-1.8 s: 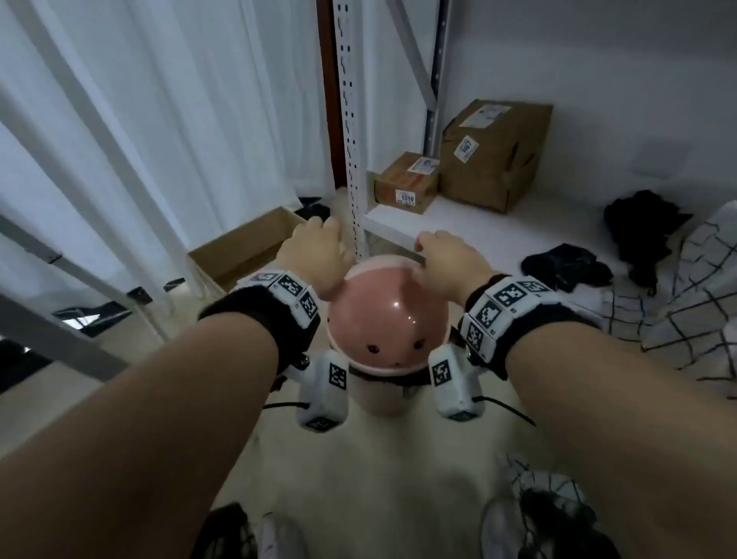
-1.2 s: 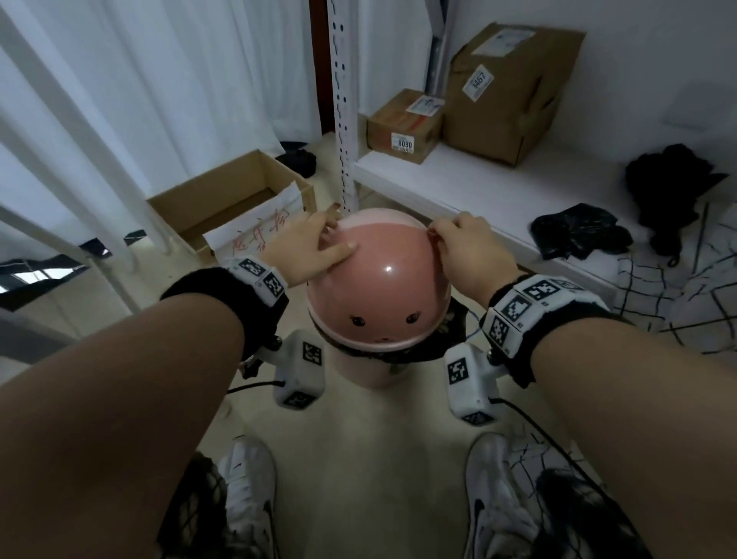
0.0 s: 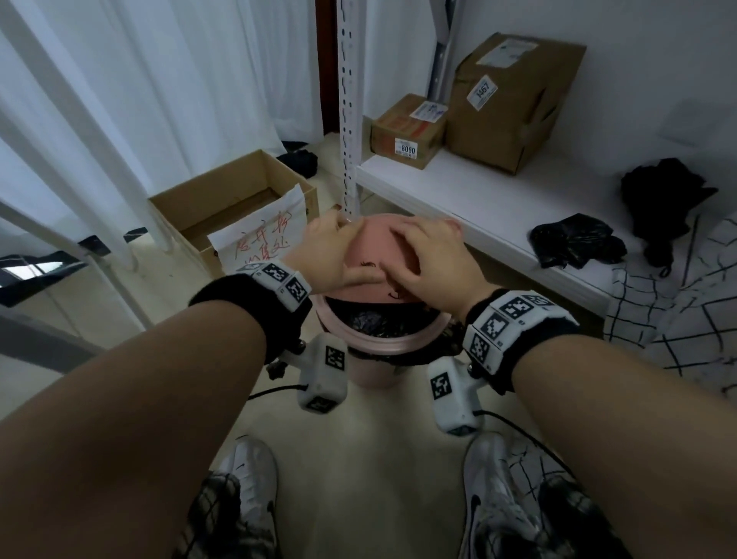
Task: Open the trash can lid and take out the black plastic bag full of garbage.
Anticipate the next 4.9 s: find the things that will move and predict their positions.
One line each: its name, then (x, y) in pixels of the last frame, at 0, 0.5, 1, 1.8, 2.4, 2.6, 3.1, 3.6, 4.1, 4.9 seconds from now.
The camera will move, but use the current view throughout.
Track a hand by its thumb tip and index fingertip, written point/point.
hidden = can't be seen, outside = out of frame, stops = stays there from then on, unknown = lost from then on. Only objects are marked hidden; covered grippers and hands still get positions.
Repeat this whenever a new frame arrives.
pink domed trash can lid: (379, 267) (380, 238) (388, 233) (395, 210) (414, 218) (420, 217) (455, 235) (478, 239) (431, 218) (386, 210)
pink trash can body: (378, 369) (378, 369) (376, 353) (370, 329) (370, 326) (376, 324) (389, 329) (401, 320) (375, 328) (382, 332)
black garbage bag with blue drawstring: (382, 319) (382, 319) (382, 319) (379, 262) (384, 253) (378, 258) (399, 267) (417, 264) (395, 262) (389, 261)
left hand: (384, 273)/(362, 212) (338, 253)/(334, 231) (343, 274)/(342, 236) (353, 281)/(354, 293) (374, 258)/(368, 271) (385, 281)/(365, 248) (414, 310)/(377, 245) (402, 293)/(387, 251) (381, 269)/(388, 243) (367, 299)/(370, 288)
right hand: (386, 260)/(391, 223) (425, 234)/(423, 224) (376, 306)/(382, 281) (384, 306)/(383, 289) (386, 277)/(392, 260) (389, 273)/(400, 251) (401, 289)/(410, 274) (418, 282)/(436, 271) (394, 281)/(402, 269) (413, 311)/(405, 295)

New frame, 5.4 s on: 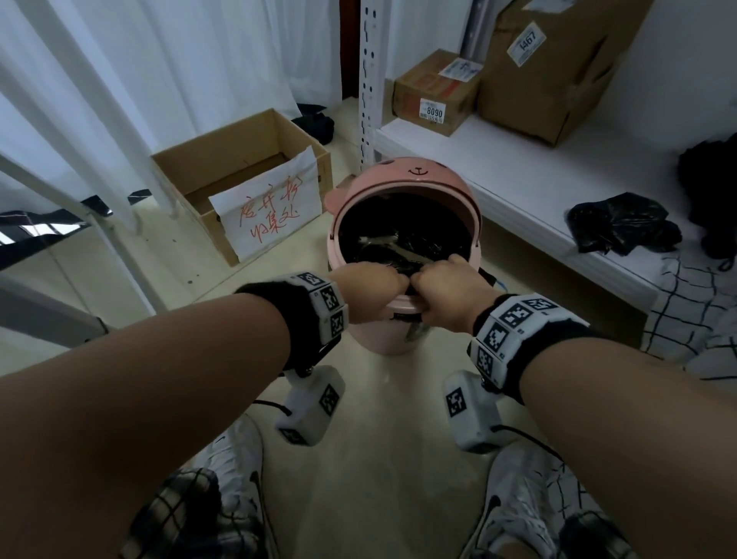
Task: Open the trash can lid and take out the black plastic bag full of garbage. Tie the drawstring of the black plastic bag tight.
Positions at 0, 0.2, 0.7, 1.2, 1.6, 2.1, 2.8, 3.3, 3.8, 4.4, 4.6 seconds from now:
pink domed trash can lid: (408, 187) (423, 182) (419, 174) (441, 179) (452, 176) (441, 144) (250, 212) (274, 269) (270, 291) (307, 347) (307, 347)
pink trash can body: (394, 327) (395, 320) (395, 316) (412, 319) (425, 324) (425, 327) (402, 316) (388, 312) (384, 315) (375, 352) (375, 374)
black garbage bag with blue drawstring: (405, 240) (418, 235) (417, 226) (434, 239) (443, 237) (443, 264) (437, 248) (442, 247) (441, 249) (417, 268) (398, 281)
left hand: (398, 303)/(401, 289) (388, 285)/(391, 275) (390, 287)/(399, 261) (384, 268)/(394, 254) (399, 268)/(403, 257) (398, 232)/(392, 223) (312, 258)/(295, 257) (320, 311)/(309, 309) (301, 334)/(302, 329) (323, 263)/(308, 260) (323, 258)/(298, 263)
right hand: (420, 306)/(415, 297) (417, 306)/(418, 297) (419, 286)/(412, 268) (452, 302)/(457, 294) (463, 289)/(462, 277) (476, 234)/(465, 215) (384, 242)/(387, 223) (368, 259)/(374, 236) (379, 265)/(380, 254) (361, 318)/(366, 314) (349, 351)/(363, 350)

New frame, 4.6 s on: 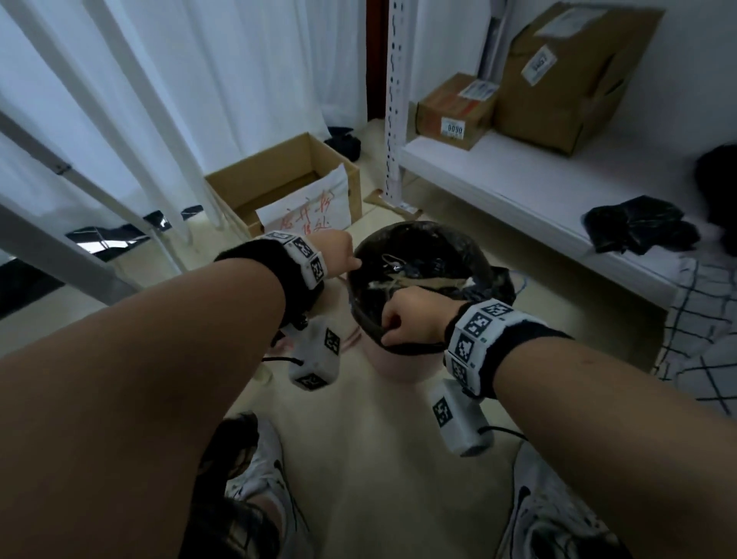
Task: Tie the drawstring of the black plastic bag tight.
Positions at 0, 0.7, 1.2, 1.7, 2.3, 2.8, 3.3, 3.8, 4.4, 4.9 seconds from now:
pink trash can body: (405, 357) (402, 345) (430, 319) stops
black garbage bag with blue drawstring: (424, 277) (408, 291) (399, 298) (396, 293) (385, 290) (399, 301) (418, 278) (417, 269) (418, 259) (429, 267)
left hand: (359, 257)/(336, 262) (358, 248)/(346, 254) (352, 254)/(332, 274) (350, 247)/(335, 255) (364, 243)/(363, 245) (370, 253)/(356, 256) (356, 237)/(351, 237) (387, 236)/(383, 211) (376, 212)/(370, 213) (394, 221)/(389, 201)
right hand: (382, 337)/(394, 337) (408, 260)/(402, 255) (395, 259)/(388, 243) (389, 267)/(379, 250) (368, 257)/(360, 238) (409, 247)/(395, 250) (425, 245)/(433, 243) (446, 254)/(441, 241) (465, 209)/(468, 213) (489, 258)/(497, 259)

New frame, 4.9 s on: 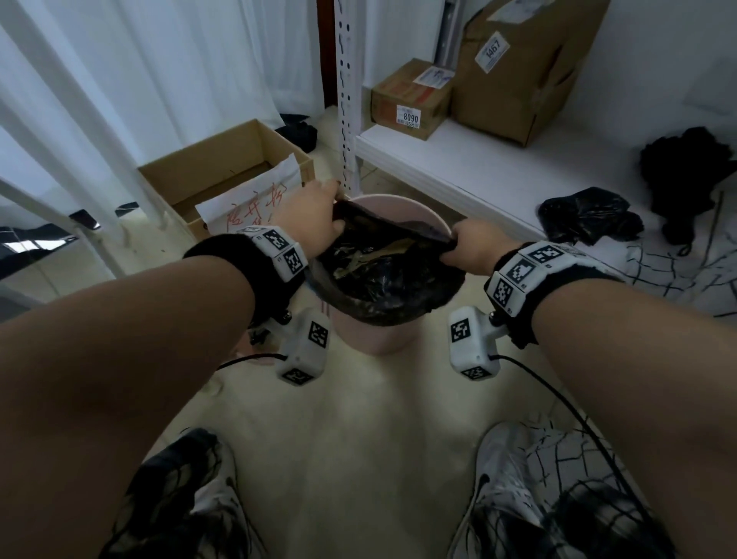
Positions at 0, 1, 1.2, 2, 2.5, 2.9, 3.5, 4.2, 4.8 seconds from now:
black garbage bag with blue drawstring: (383, 265) (406, 264) (415, 248) (393, 258) (377, 242) (377, 237) (378, 242) (385, 251) (365, 271)
left hand: (343, 218)/(338, 196) (430, 243)/(406, 228) (416, 202)/(411, 199) (376, 234)/(377, 207) (292, 199)/(299, 200) (317, 234)/(294, 236) (305, 184)/(286, 155) (322, 254)/(309, 252) (310, 210)/(317, 214)
right hand: (445, 255)/(453, 255) (468, 177)/(472, 153) (466, 184)/(457, 146) (390, 230)/(386, 195) (386, 229)/(382, 232) (351, 258)/(356, 241) (383, 236)/(385, 198) (414, 281)/(431, 231) (377, 278)/(401, 233)

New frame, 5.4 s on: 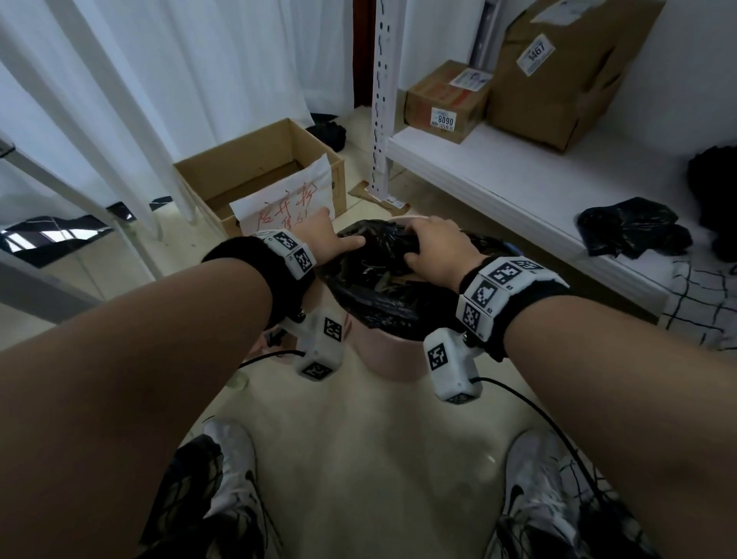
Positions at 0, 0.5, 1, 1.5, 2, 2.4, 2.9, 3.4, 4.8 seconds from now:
black garbage bag with blue drawstring: (394, 282) (392, 290) (385, 301) (394, 296) (412, 296) (425, 294) (410, 289) (390, 286) (423, 253)
left hand: (366, 236)/(325, 209) (382, 252)/(370, 246) (367, 245)/(363, 236) (357, 216)/(356, 219) (414, 255)/(409, 213) (378, 217)/(372, 220) (357, 245)/(339, 227) (319, 258)/(296, 267) (351, 214)/(347, 226)
right hand: (407, 255)/(407, 227) (398, 263)/(397, 205) (388, 260)/(374, 208) (405, 240)/(410, 233) (448, 239)/(447, 237) (506, 240)/(498, 239) (486, 202)/(492, 211) (428, 239)/(458, 239) (478, 187)/(485, 198)

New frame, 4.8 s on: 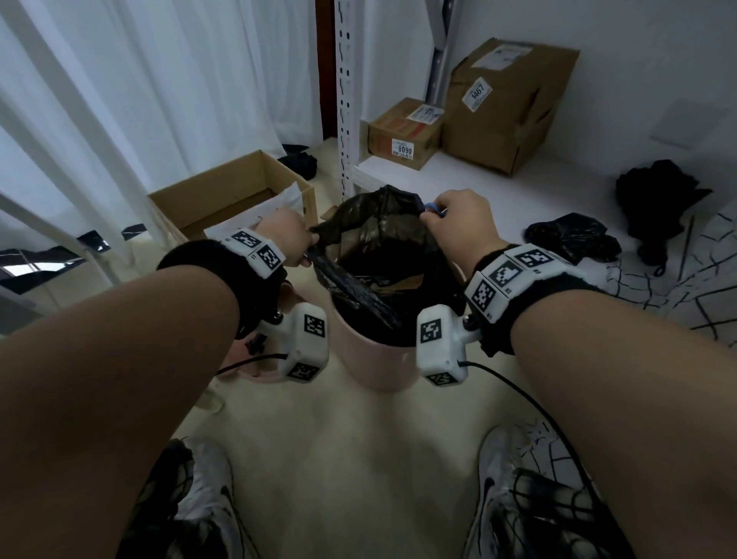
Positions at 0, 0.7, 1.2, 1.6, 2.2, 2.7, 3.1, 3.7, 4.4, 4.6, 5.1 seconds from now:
black garbage bag with blue drawstring: (382, 267) (391, 272) (389, 285) (393, 279) (395, 272) (400, 278) (395, 279) (392, 284) (390, 283) (389, 274) (389, 294)
left hand: (317, 235)/(312, 246) (360, 216)/(326, 175) (330, 232)/(313, 245) (340, 217)/(324, 227) (357, 152)/(354, 163) (410, 164)/(413, 151) (383, 157)/(385, 163) (324, 142)/(340, 167) (337, 124)/(347, 149) (367, 127)/(375, 157) (333, 178)/(338, 206)
right hand: (425, 208)/(433, 217) (434, 173)/(431, 194) (405, 274)/(422, 217) (459, 230)/(453, 229) (439, 190)/(428, 170) (416, 140)/(421, 112) (389, 194)/(380, 197) (393, 227)/(401, 241) (383, 236)/(380, 207) (345, 231)/(345, 216) (376, 240)/(379, 242)

